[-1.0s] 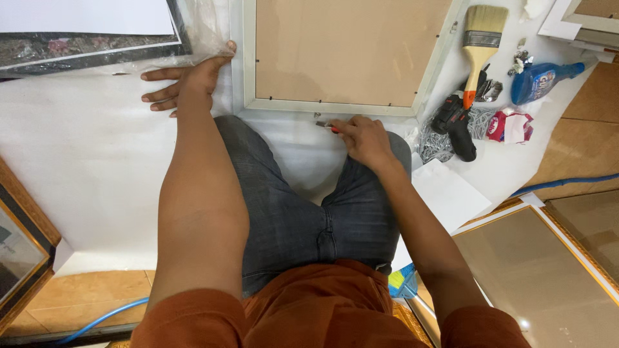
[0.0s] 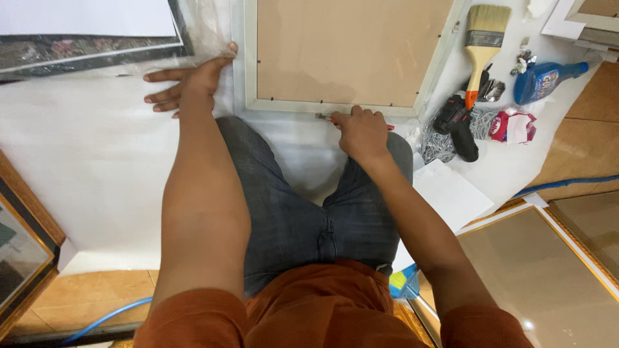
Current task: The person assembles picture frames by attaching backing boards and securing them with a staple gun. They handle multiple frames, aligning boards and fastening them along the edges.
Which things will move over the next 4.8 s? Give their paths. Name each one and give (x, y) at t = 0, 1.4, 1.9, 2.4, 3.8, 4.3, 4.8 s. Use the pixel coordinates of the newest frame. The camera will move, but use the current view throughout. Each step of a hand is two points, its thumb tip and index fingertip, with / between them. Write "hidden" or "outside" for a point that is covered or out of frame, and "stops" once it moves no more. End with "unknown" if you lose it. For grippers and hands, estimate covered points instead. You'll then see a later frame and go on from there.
red utility knife: (355, 122) hidden hidden hidden outside outside outside
left hand: (233, 50)/(145, 82) outside outside outside outside outside outside

